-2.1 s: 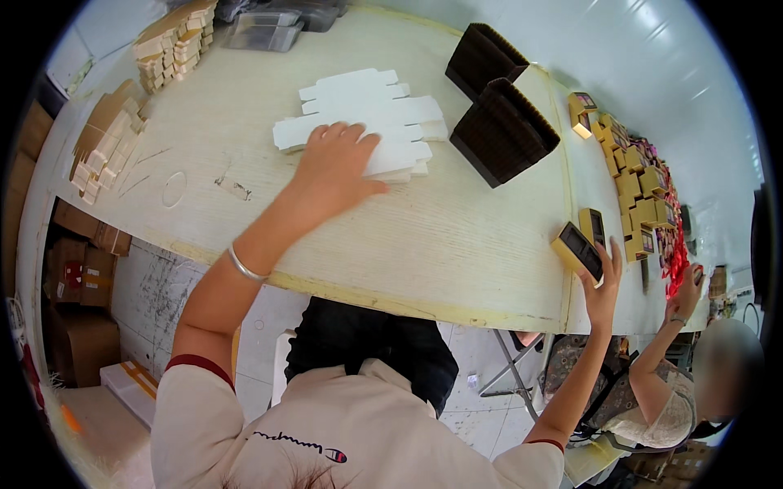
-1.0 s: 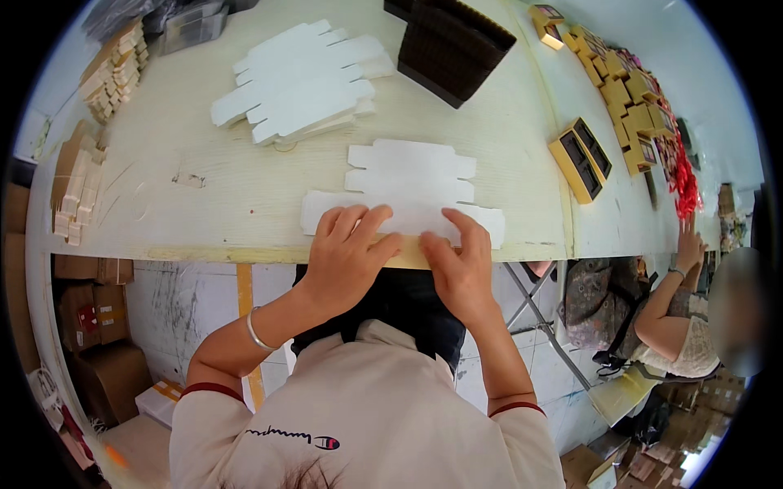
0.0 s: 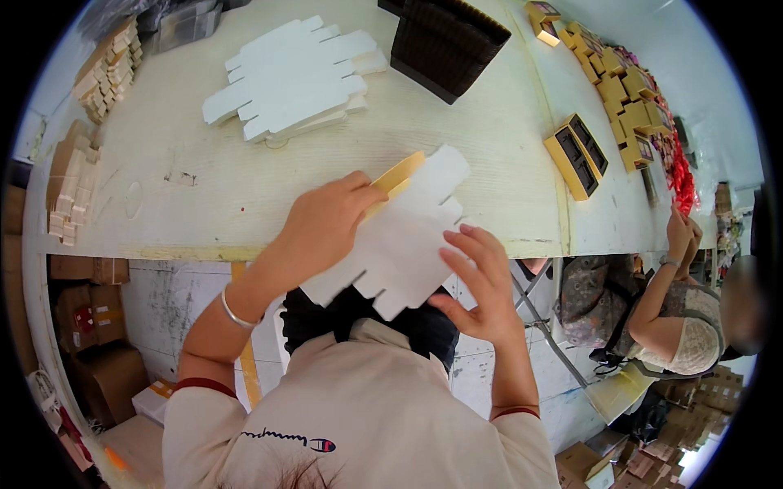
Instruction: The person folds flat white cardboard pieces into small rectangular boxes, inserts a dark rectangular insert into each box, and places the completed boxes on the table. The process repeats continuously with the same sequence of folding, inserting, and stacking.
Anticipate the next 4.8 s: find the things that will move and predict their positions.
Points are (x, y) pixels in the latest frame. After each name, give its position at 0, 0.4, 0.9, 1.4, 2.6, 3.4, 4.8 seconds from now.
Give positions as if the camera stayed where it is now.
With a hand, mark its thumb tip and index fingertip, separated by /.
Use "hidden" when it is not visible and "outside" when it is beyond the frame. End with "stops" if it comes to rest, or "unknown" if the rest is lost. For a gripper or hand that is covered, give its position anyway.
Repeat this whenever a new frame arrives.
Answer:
white and gold foldable cardboard box: (394, 238) (394, 221) (397, 217) (399, 211) (411, 200) (406, 195) (392, 196)
left hand: (364, 213)/(379, 198) (384, 194)/(402, 190) (389, 207)/(403, 199) (392, 258)/(390, 217) (404, 255)/(405, 246) (404, 255)/(398, 247) (379, 237)/(372, 226)
right hand: (436, 286)/(436, 247) (406, 247)/(411, 232) (401, 234)/(406, 230) (417, 254)/(415, 230) (421, 275)/(406, 248) (415, 256)/(409, 239) (420, 253)/(421, 239)

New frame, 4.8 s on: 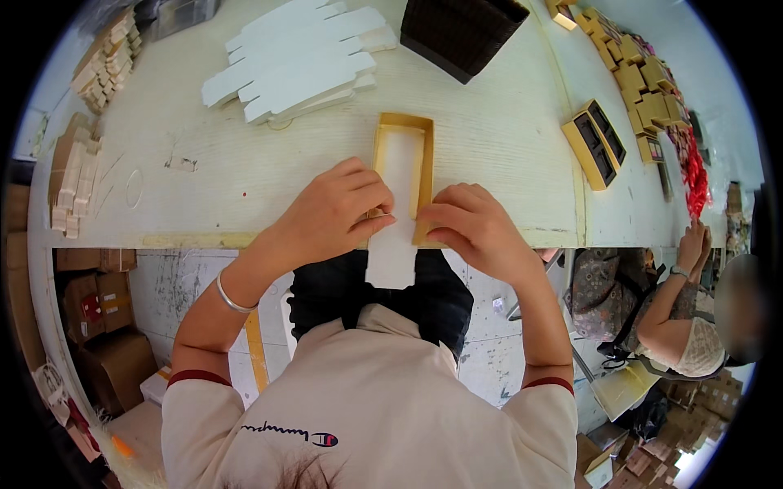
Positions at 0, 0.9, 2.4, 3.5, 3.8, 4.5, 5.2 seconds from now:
white and gold foldable cardboard box: (400, 180) (405, 170) (412, 177) (405, 191) (414, 201) (430, 206) (414, 198)
dark brown plastic insert tray: hidden hidden outside (481, 192) (454, 186) (438, 196) (415, 186)
left hand: (386, 223)/(378, 212) (417, 210)/(408, 206) (370, 212)/(395, 148) (399, 231)/(399, 141) (406, 229)/(406, 147) (401, 227)/(398, 159) (386, 226)/(401, 154)
right hand: (429, 240)/(431, 225) (427, 240)/(426, 227) (429, 245)/(435, 205) (511, 154)/(499, 166) (466, 144)/(463, 151) (478, 242)/(465, 174) (460, 221)/(448, 188)

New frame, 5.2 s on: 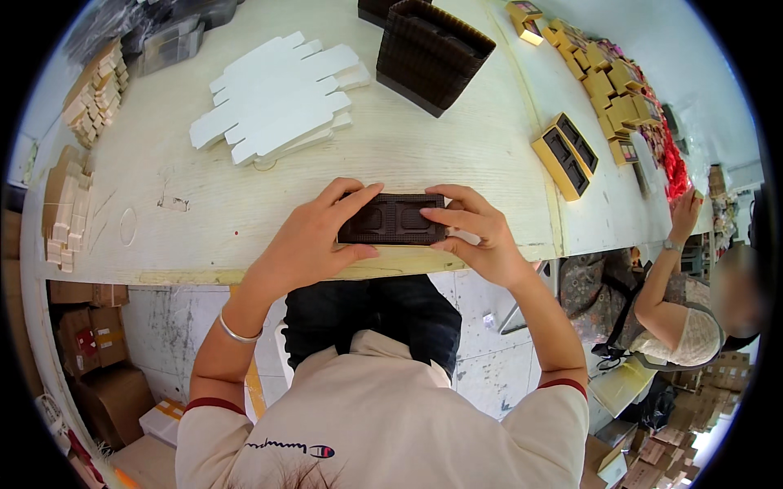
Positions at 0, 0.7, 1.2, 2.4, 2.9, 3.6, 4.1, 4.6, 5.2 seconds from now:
white and gold foldable cardboard box: (393, 229) (383, 234) (387, 240) (573, 149) stops
dark brown plastic insert tray: (393, 218) (384, 225) (388, 232) (581, 145) stops
white and gold foldable cardboard box: (276, 98) (276, 98) (276, 98) (267, 92) (370, 231) (378, 219) (379, 261) (385, 241) (386, 237)
left hand: (369, 256)/(379, 188) (360, 265)/(376, 196) (372, 266)/(376, 204) (271, 148)/(265, 131) (339, 304)/(348, 293) (362, 250)/(365, 231) (348, 251)/(360, 236) (359, 230)/(370, 224) (373, 260)/(368, 240)
right hand: (438, 246)/(424, 216) (422, 232)/(421, 208) (427, 218)/(426, 210) (514, 168)/(522, 140) (404, 303)/(397, 293) (397, 258)/(397, 249) (427, 310)/(415, 273) (390, 278)/(391, 261) (397, 252)/(398, 240)

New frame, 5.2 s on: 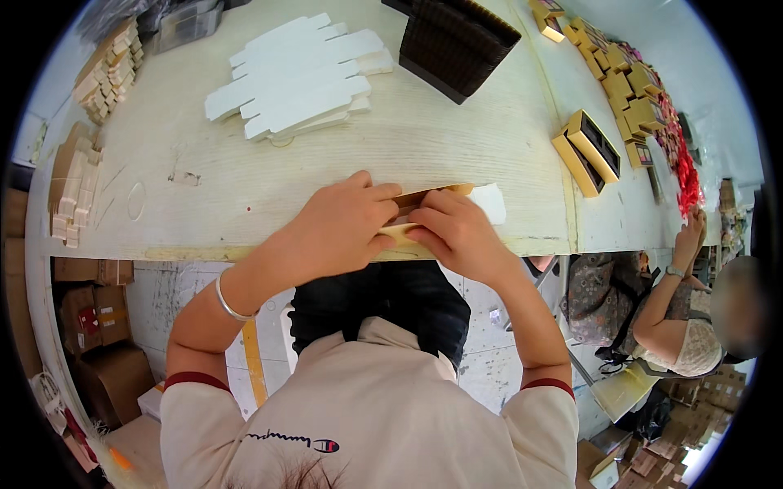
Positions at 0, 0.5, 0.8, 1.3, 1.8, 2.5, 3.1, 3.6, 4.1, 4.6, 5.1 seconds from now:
white and gold foldable cardboard box: (404, 220) (416, 218) (414, 210) (409, 199) (406, 196) (406, 190) (406, 188) (409, 194) (412, 184) (395, 195) (395, 186)
left hand: (388, 243)/(384, 223) (391, 277)/(395, 243) (373, 262)/(378, 247) (397, 261)/(405, 244) (406, 257)/(412, 250) (407, 254)/(407, 233) (398, 245)/(400, 231) (376, 249)/(368, 244) (372, 216)/(380, 199) (369, 244)/(365, 233) (390, 238)/(396, 224)
right hand: (413, 236)/(415, 225) (418, 275)/(418, 241) (412, 275)/(421, 254) (414, 263)/(428, 245) (415, 260)/(408, 230) (414, 247)/(425, 220) (418, 248)/(413, 230) (407, 257)/(409, 253) (423, 244)/(426, 230) (423, 247)/(417, 230) (411, 240)/(416, 238)

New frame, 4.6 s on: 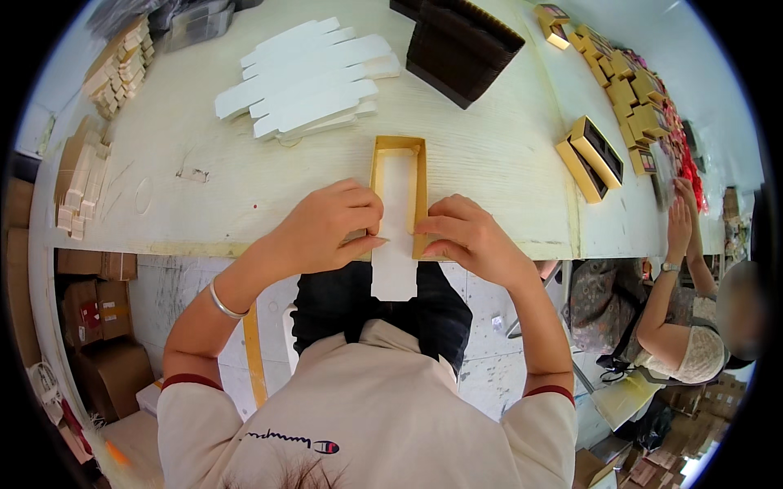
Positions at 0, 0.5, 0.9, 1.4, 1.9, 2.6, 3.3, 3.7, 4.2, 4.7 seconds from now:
white and gold foldable cardboard box: (399, 196) (400, 188) (401, 186) (399, 183) (395, 177) (390, 186) (394, 193) (408, 194) stops
left hand: (373, 244)/(369, 233) (393, 239)/(399, 225) (396, 238)/(396, 230) (392, 204)/(403, 200) (388, 230)/(392, 221) (380, 134)/(382, 117) (376, 158)/(373, 150) (369, 225)/(364, 163) (382, 231)/(360, 182) (386, 229)/(359, 178)
right hand: (426, 248)/(420, 231) (414, 241)/(419, 239) (419, 243)/(412, 232) (416, 224)/(428, 226) (410, 239)/(410, 221) (426, 240)/(413, 236) (421, 242)/(426, 235) (429, 233)/(439, 219) (374, 248)/(377, 233) (497, 52)/(507, 54)

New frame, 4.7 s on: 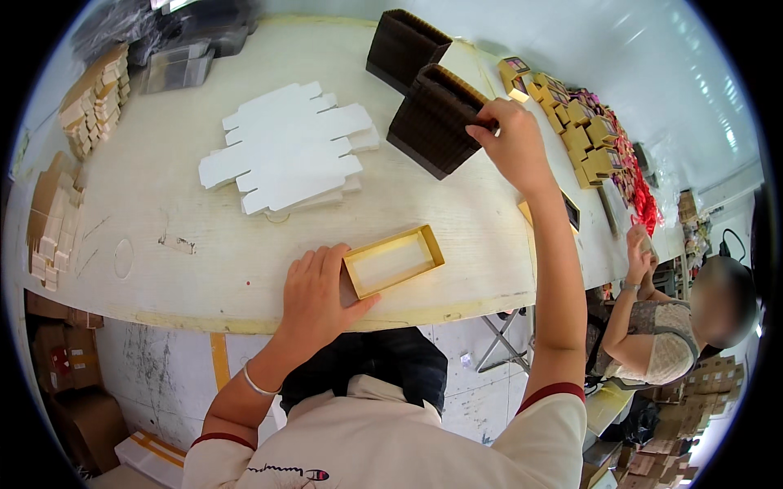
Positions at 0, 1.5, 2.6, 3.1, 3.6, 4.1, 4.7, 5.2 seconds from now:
white and gold foldable cardboard box: (393, 262) (404, 286) (386, 280) (379, 281) (374, 267) (422, 274) (525, 215) (528, 222)
dark brown plastic insert tray: (462, 93) (439, 278) (387, 271) (381, 277) (375, 264) (427, 268) (530, 210) (533, 219)
white and gold foldable cardboard box: (288, 147) (288, 147) (288, 147) (288, 147) (288, 147) (288, 147) (287, 131) (391, 277)
left hand: (371, 297)/(346, 252) (362, 308)/(377, 245) (340, 293)/(379, 238) (364, 312)/(392, 244) (366, 300)/(390, 253) (353, 271)/(354, 226) (283, 185)/(281, 171) (371, 338)/(375, 329)
right hand: (473, 127)/(482, 128) (450, 301)/(444, 262) (408, 311)/(405, 289) (404, 312)/(391, 289) (395, 307)/(385, 286) (438, 302)/(448, 262) (491, 242)/(501, 214) (405, 338)/(411, 315)

